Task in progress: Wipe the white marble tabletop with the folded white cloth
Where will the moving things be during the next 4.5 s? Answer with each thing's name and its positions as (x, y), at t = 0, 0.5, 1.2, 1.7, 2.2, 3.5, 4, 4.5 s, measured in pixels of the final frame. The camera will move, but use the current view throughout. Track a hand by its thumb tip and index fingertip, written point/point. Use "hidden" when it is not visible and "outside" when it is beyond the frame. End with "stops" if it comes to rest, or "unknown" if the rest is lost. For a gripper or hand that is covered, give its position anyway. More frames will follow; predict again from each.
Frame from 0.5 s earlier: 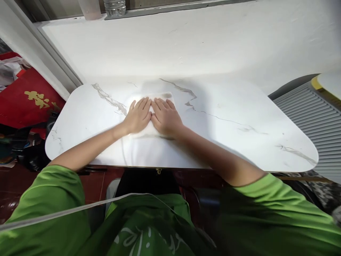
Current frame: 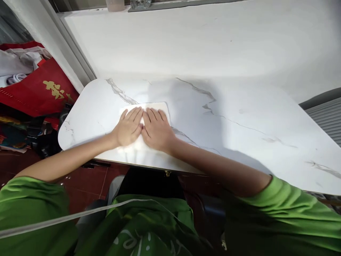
folded white cloth: (144, 124) (139, 88) (119, 116) (90, 131) (107, 89) (129, 110) (140, 91) (153, 131)
left hand: (141, 124)/(144, 111) (139, 82)/(139, 76) (115, 114)/(118, 103) (86, 127)/(92, 114) (105, 85)/(108, 79) (127, 110)/(130, 99) (136, 87)/(140, 79) (152, 128)/(154, 114)
right hand: (142, 126)/(142, 112) (139, 83)/(138, 80) (116, 117)/(118, 104) (86, 129)/(90, 114) (103, 85)/(106, 81) (129, 111)/(128, 101) (140, 88)/(139, 83) (155, 129)/(153, 116)

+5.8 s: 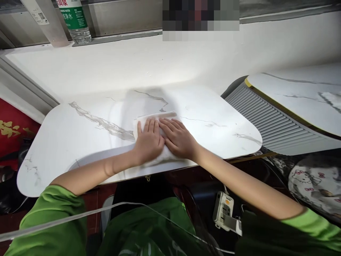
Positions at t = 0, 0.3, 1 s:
folded white cloth: (158, 138) (164, 131) (160, 102)
left hand: (160, 134)/(158, 121) (165, 127)/(163, 115) (162, 100)/(161, 92)
right hand: (162, 135)/(155, 123) (168, 127)/(161, 118) (165, 100)/(159, 93)

